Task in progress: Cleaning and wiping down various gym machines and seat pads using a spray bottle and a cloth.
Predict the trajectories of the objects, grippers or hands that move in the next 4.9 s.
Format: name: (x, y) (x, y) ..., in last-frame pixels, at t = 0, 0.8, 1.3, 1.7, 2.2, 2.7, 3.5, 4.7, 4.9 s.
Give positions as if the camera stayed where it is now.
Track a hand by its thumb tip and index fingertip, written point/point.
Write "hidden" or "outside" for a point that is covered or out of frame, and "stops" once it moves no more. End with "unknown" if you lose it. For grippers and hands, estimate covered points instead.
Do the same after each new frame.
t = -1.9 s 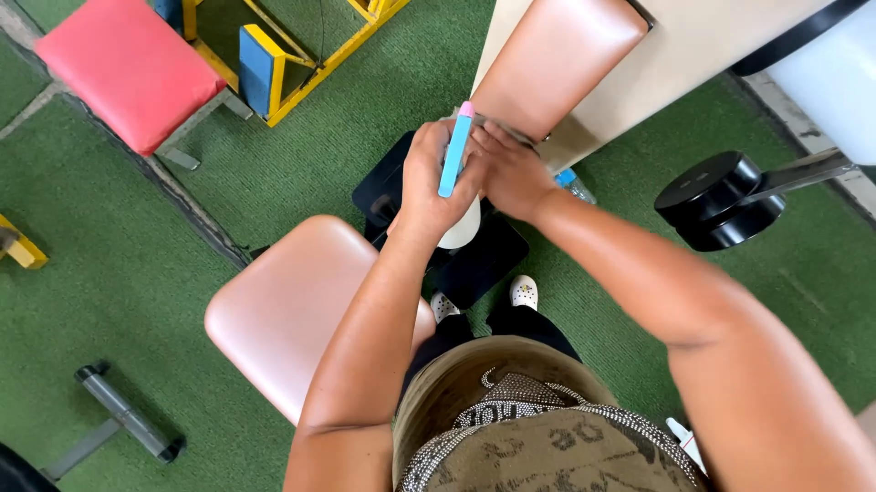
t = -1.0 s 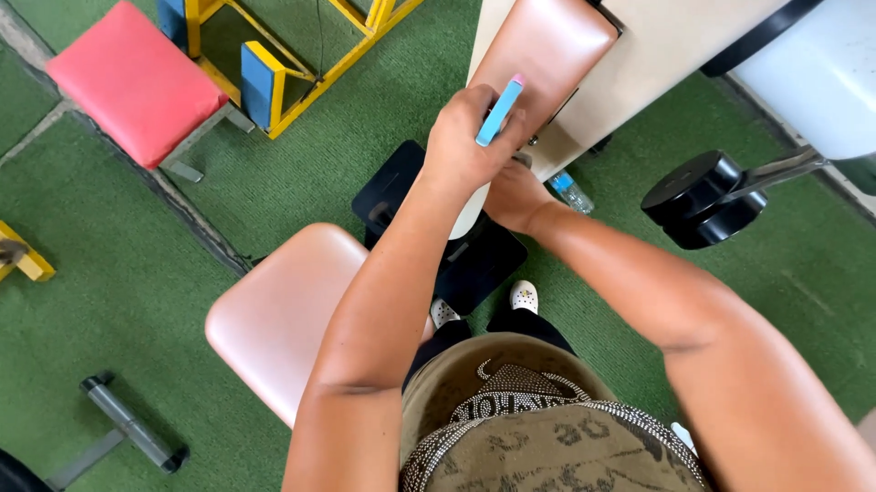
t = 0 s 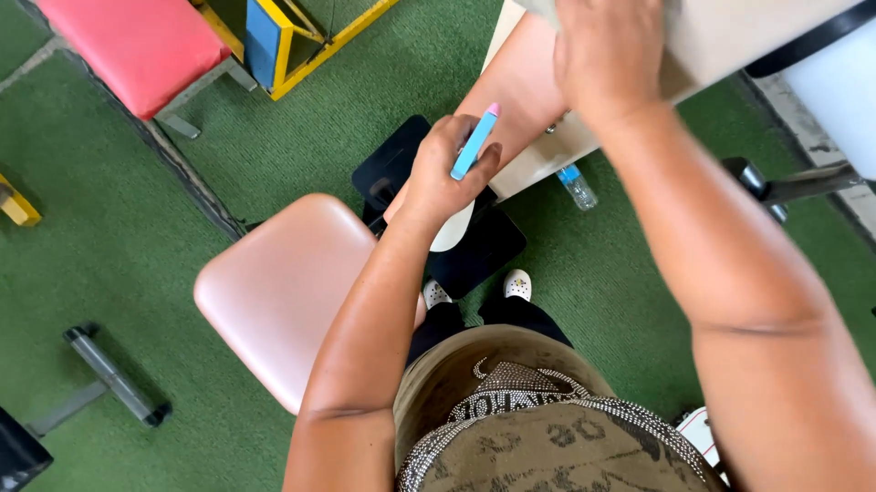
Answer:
white spray bottle with blue trigger head: (456, 195) (440, 241) (443, 243) (446, 256) (476, 232) (424, 283) (435, 261) (554, 156) (561, 145)
grey cleaning cloth: (515, 79) (462, 147) (491, 102) (444, 172) (550, 67) (414, 201) (452, 148) outside outside
left hand: (495, 151)/(482, 133) (449, 206)/(442, 189) (441, 207)/(427, 193) (438, 221)/(423, 215) (470, 197)/(454, 183) (414, 254)/(401, 249) (445, 224)/(434, 205) (604, 110)/(606, 75) (616, 100)/(620, 65)

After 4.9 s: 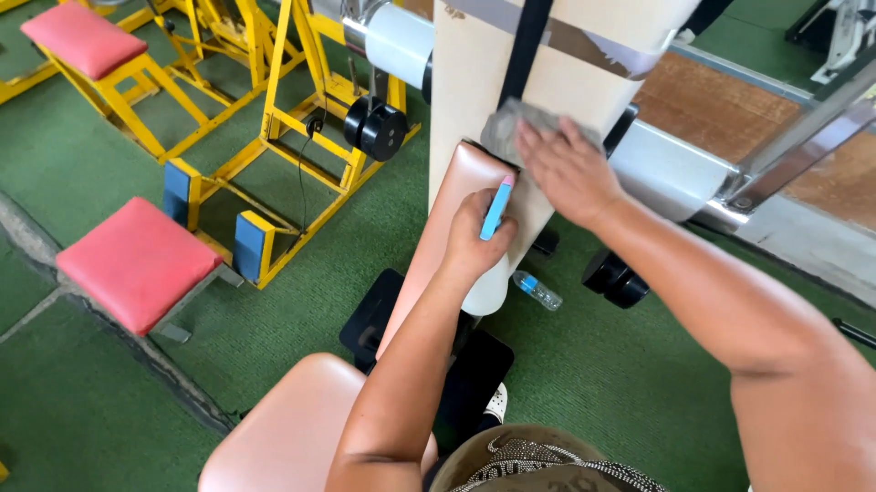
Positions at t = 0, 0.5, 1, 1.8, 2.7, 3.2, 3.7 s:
white spray bottle with blue trigger head: (487, 258) (499, 198) (528, 66) outside outside outside outside
grey cleaning cloth: (534, 137) outside outside outside outside outside hidden
left hand: (508, 224)/(503, 205) (528, 154)/(524, 128) outside outside outside outside outside
right hand: (547, 165)/(523, 131) (594, 31)/outside outside outside outside (605, 5)/outside unknown

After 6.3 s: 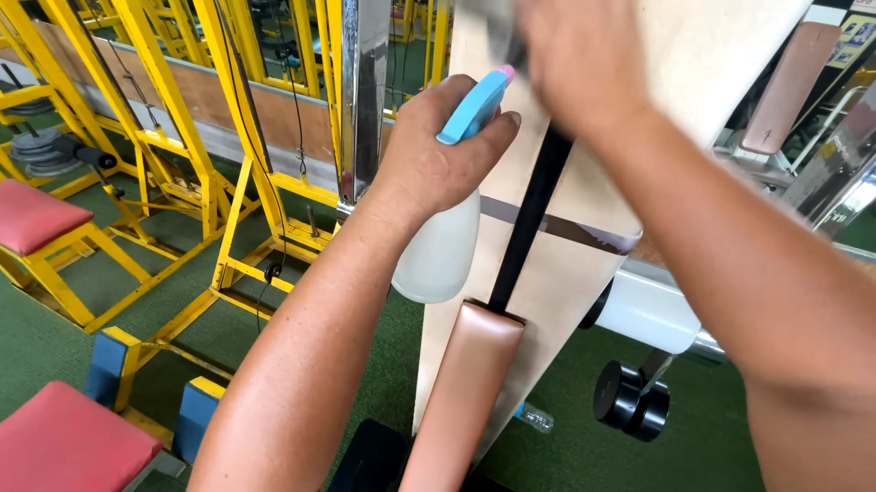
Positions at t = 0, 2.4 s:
white spray bottle with blue trigger head: (442, 202) (462, 197)
left hand: (511, 119)/(485, 121) (531, 108)/(515, 99)

